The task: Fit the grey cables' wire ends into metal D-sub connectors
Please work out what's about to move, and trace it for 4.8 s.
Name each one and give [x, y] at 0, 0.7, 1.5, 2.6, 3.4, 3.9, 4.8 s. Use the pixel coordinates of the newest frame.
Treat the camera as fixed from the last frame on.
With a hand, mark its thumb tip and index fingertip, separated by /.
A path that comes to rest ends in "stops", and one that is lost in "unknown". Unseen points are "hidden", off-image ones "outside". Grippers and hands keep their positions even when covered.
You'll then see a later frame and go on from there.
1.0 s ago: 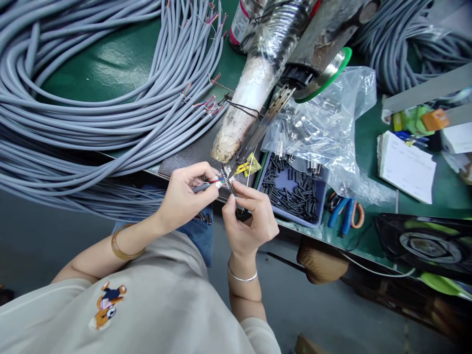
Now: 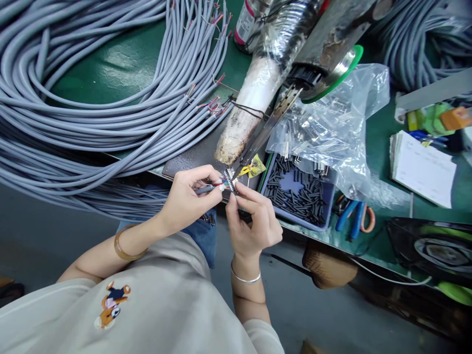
grey cable: [204, 189] [197, 206] [200, 210] [205, 189] [205, 185] [204, 188] [201, 217]
metal D-sub connector: [230, 181] [220, 194] [224, 197] [232, 178] [232, 176] [229, 179] [226, 211]
thin solder wire: [249, 177] [247, 185] [251, 190] hidden hidden hidden [246, 184]
left hand: [225, 190]/[220, 192] [214, 215]/[216, 206] [217, 216]/[219, 211] [222, 189]/[217, 188] [223, 185]/[219, 187] [222, 188]/[216, 189] [214, 220]/[221, 234]
right hand: [230, 195]/[231, 201] [231, 205]/[232, 209] [224, 214]/[221, 213] [235, 197]/[236, 205] [234, 192]/[234, 196] [232, 195]/[231, 202] [233, 199]/[240, 210]

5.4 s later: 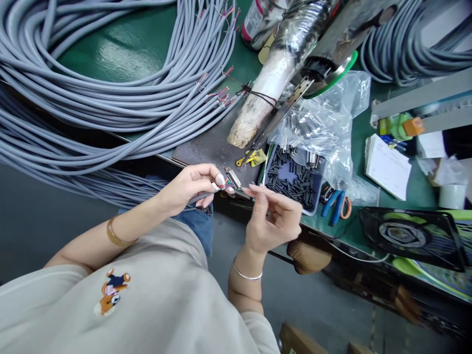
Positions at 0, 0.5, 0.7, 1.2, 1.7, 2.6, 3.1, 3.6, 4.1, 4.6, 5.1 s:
grey cable: [201, 196] [212, 181] [214, 174] [218, 170] [218, 168] [221, 170] [219, 179] [210, 202] [206, 206] [210, 205] [215, 189]
metal D-sub connector: [233, 179] [231, 175] [236, 171] [242, 162] [243, 160] [243, 158] [239, 167] [233, 193] [227, 193] [242, 202] [242, 189]
thin solder wire: [264, 169] [256, 164] [261, 162] hidden hidden hidden [259, 163] [259, 171] [260, 180] [290, 148] [278, 154]
small black sleeve tube: hidden hidden hidden hidden hidden hidden hidden hidden hidden [293, 178] [305, 175]
left hand: [219, 192]/[220, 185] [232, 185]/[218, 181] [234, 177]/[220, 175] [236, 166]/[227, 169] [237, 166]/[229, 168] [235, 164]/[233, 177] [232, 174]/[232, 183] [224, 208]/[226, 183] [219, 213]/[223, 190] [233, 214]/[230, 209] [237, 199]/[233, 192]
right hand: [258, 194]/[266, 194] [236, 191]/[239, 195] [237, 188]/[240, 192] [244, 180]/[247, 184] [242, 178]/[246, 184] [244, 174]/[244, 177] [243, 180]/[244, 181] unknown

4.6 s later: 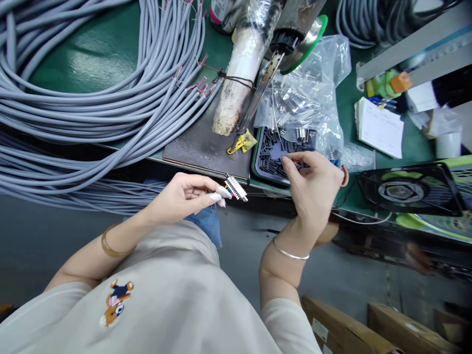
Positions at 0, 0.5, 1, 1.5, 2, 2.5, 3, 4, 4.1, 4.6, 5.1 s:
grey cable: [206, 198] [209, 182] [208, 185] [208, 187] [205, 188] [202, 175] [205, 169] [206, 160] stops
metal D-sub connector: [236, 189] [235, 177] [236, 184] [227, 176] [228, 177] [221, 163] [226, 156] [229, 148] stops
thin solder wire: [276, 128] [265, 136] [251, 147] [251, 152] [251, 157] [258, 159] [247, 146] hidden hidden hidden hidden
small black sleeve tube: [284, 157] [294, 152] [234, 175] hidden hidden hidden hidden hidden hidden hidden hidden
left hand: [229, 202]/[226, 198] [231, 187]/[227, 181] [229, 186]/[229, 188] [226, 191]/[225, 176] [230, 190]/[228, 194] [224, 177]/[212, 175] [225, 168]/[214, 167] [227, 158]/[216, 159] [226, 158]/[215, 159] [228, 156]/[219, 158] [225, 159]/[219, 161]
right hand: [280, 158]/[279, 164] [290, 156]/[291, 157] [238, 171]/[236, 182] [222, 182]/[235, 190] [237, 175]/[228, 172] [265, 183]/[258, 173] [235, 169]/[240, 173] [235, 160]/[236, 164] [234, 161]/[235, 165] [234, 158]/[238, 163] [235, 162]/[238, 168]

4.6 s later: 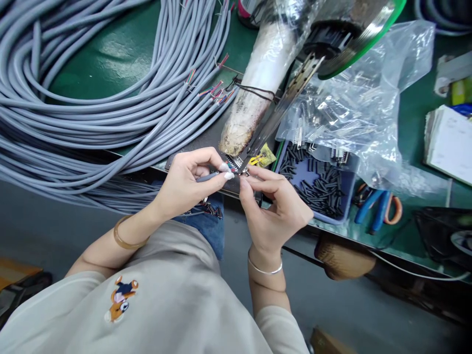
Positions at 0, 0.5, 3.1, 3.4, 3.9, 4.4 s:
grey cable: hidden hidden [204, 218] [209, 238] [205, 202] [210, 204]
thin solder wire: hidden hidden [322, 231] [307, 223] [261, 180] [260, 180]
left hand: [233, 177]/[222, 178] [230, 179]/[222, 181] [214, 220]/[219, 217] [228, 240]/[220, 239] [228, 214]/[222, 205] [228, 212]/[225, 212]
right hand: [240, 180]/[244, 187] [242, 184]/[244, 192] [420, 340]/[341, 270] [349, 271]/[321, 245] [239, 202]/[235, 197] [235, 199]/[232, 203]

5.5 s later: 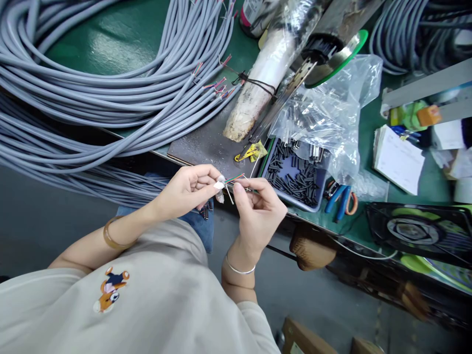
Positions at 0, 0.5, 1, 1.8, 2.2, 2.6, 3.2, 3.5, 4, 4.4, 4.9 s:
grey cable: [210, 184] [208, 187] [206, 191] [207, 188] [207, 187] [208, 189] [205, 192] stops
left hand: [231, 192]/[221, 189] [227, 195]/[223, 192] [227, 193]/[222, 192] [229, 196]/[221, 191] [228, 193]/[217, 189] [227, 196]/[216, 192] [223, 195]/[213, 198] [221, 194]/[213, 197] [221, 198]/[213, 200] [225, 197]/[210, 198] [221, 196]/[207, 199]
right hand: [237, 183]/[234, 186] [230, 185]/[232, 190] [233, 184]/[234, 189] [233, 184]/[232, 182] [232, 183]/[231, 186] [230, 186]/[228, 187] [228, 190]/[224, 189] [226, 189]/[222, 189] [226, 192]/[223, 193] [224, 191]/[221, 191] [224, 191]/[220, 190]

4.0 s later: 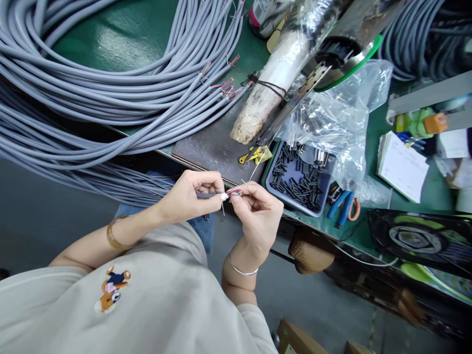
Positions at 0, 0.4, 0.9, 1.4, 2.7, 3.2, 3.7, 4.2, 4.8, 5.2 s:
grey cable: [208, 196] [208, 193] [207, 193] [207, 195] [206, 184] [207, 183] [206, 182] [204, 185] [202, 190] [203, 197]
thin solder wire: [257, 168] [256, 168] [257, 170] [254, 168] [257, 172] [256, 173] [258, 173] [255, 172] [254, 172] [283, 186]
left hand: [226, 201]/[217, 202] [230, 200]/[214, 200] [226, 198]/[211, 200] [226, 199]/[222, 198] [227, 185]/[218, 186] [229, 182]/[217, 184] [227, 180]/[214, 182] [226, 187]/[215, 188] [224, 191]/[216, 193] [221, 209]/[215, 217]
right hand: [230, 194]/[227, 194] [228, 193]/[225, 193] [229, 193]/[224, 191] [228, 192]/[227, 195] [238, 189]/[232, 185] [236, 191]/[233, 182] [239, 192]/[236, 186] [229, 191]/[227, 181] [228, 192]/[225, 196] [271, 215]/[264, 207]

